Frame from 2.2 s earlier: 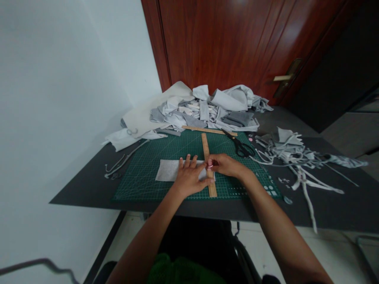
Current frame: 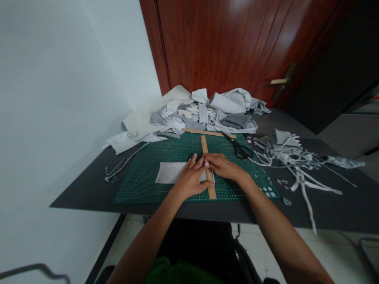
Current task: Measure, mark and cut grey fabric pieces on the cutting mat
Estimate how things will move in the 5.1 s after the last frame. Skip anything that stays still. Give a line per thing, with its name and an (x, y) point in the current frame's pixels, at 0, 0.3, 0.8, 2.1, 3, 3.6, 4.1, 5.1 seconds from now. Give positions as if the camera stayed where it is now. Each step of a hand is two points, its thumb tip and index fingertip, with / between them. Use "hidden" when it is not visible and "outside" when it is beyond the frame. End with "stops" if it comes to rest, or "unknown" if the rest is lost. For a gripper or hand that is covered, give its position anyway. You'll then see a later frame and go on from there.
pink tailor's chalk: (207, 164) (208, 164) (208, 164) (209, 162) (208, 162) (212, 155) (215, 153) (212, 158)
right hand: (206, 165)/(201, 165) (207, 164)/(202, 163) (207, 164)/(201, 163) (207, 163)/(202, 162) (207, 162)/(205, 165) (209, 157)/(211, 158) (213, 155)/(213, 159) (212, 158)/(209, 159)

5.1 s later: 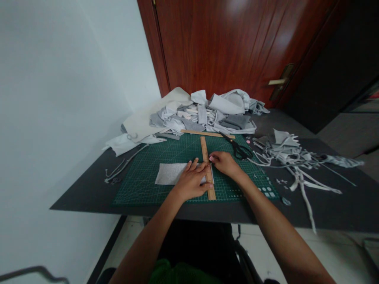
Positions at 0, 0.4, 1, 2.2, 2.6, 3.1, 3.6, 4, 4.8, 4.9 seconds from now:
pink tailor's chalk: (211, 159) (210, 160) (211, 161) (211, 163) (211, 163) (210, 163) (210, 163) (210, 163) (211, 166) (211, 167)
right hand: (211, 159)/(208, 159) (210, 160)/(209, 161) (213, 159)/(210, 162) (212, 162)/(209, 164) (211, 162)/(209, 163) (210, 161)/(208, 163) (210, 162)/(208, 164) (210, 162)/(208, 164) (212, 166)/(210, 169) (213, 168)/(211, 170)

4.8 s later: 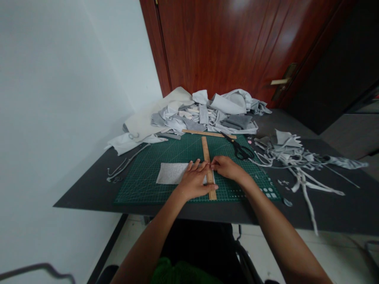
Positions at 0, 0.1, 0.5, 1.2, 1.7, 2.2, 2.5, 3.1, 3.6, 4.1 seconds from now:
pink tailor's chalk: (212, 166) (212, 167) (213, 173) (216, 183) (213, 161) (211, 163) (212, 163) (212, 164) (212, 167) (213, 174)
right hand: (213, 166)/(211, 169) (214, 168)/(212, 170) (217, 174)/(213, 176) (219, 185)/(217, 186) (213, 159)/(211, 162) (212, 161)/(210, 164) (212, 161)/(210, 164) (212, 162)/(210, 165) (214, 167)/(212, 170) (217, 174)/(214, 176)

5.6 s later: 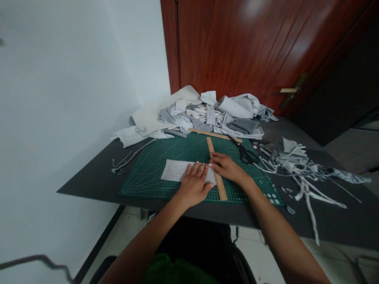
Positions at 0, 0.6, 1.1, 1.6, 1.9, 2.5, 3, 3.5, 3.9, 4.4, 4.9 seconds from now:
light grey rectangular fabric piece: (188, 171) (174, 169) (188, 168) (195, 173) (194, 174) (191, 170) (191, 173) (199, 180) (205, 183) stops
wooden ruler: (216, 169) (228, 166) stops
pink tailor's chalk: (210, 165) (228, 161) stops
black scissors: (243, 151) (237, 146) (241, 150) (237, 145) (228, 150) (193, 181) (207, 214) (215, 200) (212, 238) (201, 264) (201, 261)
left hand: (213, 184)/(209, 168) (200, 181)/(196, 175) (208, 211)/(210, 192) (209, 237)/(209, 200) (201, 214)/(191, 197) (185, 221)/(182, 190) (180, 225)/(180, 192) (178, 228)/(182, 196) (179, 225)/(184, 196) (178, 225)/(184, 199) (178, 229)/(183, 196)
right hand: (211, 164)/(209, 164) (237, 154)/(233, 152) (244, 158)/(248, 152) (239, 142)/(238, 149) (230, 146)/(223, 149) (198, 187)/(191, 179) (214, 219)/(211, 208) (217, 196)/(219, 196) (218, 252)/(215, 233) outside/(201, 259) outside/(202, 261)

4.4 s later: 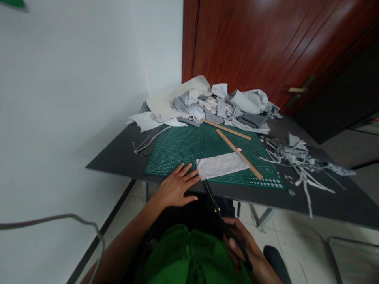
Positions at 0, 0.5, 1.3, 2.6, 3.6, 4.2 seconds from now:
black scissors: (224, 223) (224, 221) (223, 218) (219, 221) (218, 217) (218, 217)
right hand: (228, 238)/(220, 222) (229, 237)/(221, 224) (226, 231)/(220, 221) (220, 234)/(215, 222) (221, 227)/(215, 217) (220, 228)/(216, 216)

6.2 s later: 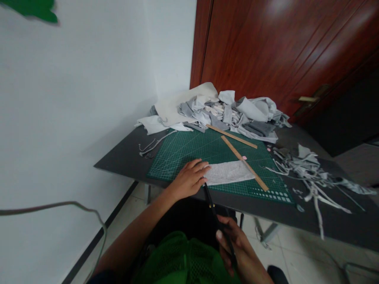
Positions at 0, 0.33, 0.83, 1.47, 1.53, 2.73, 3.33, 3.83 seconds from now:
black scissors: (217, 221) (217, 221) (217, 220) (217, 216) (217, 216) (215, 211) (215, 210) (214, 205)
left hand: (205, 178)/(208, 172) (195, 175)/(202, 172) (197, 176)/(200, 172) stops
right hand: (217, 229)/(214, 219) (218, 228)/(214, 219) (219, 229)/(215, 220) (219, 220)/(217, 216) (218, 219)/(217, 215) (215, 215)/(214, 211) (214, 216)/(214, 210) (212, 208)/(213, 205)

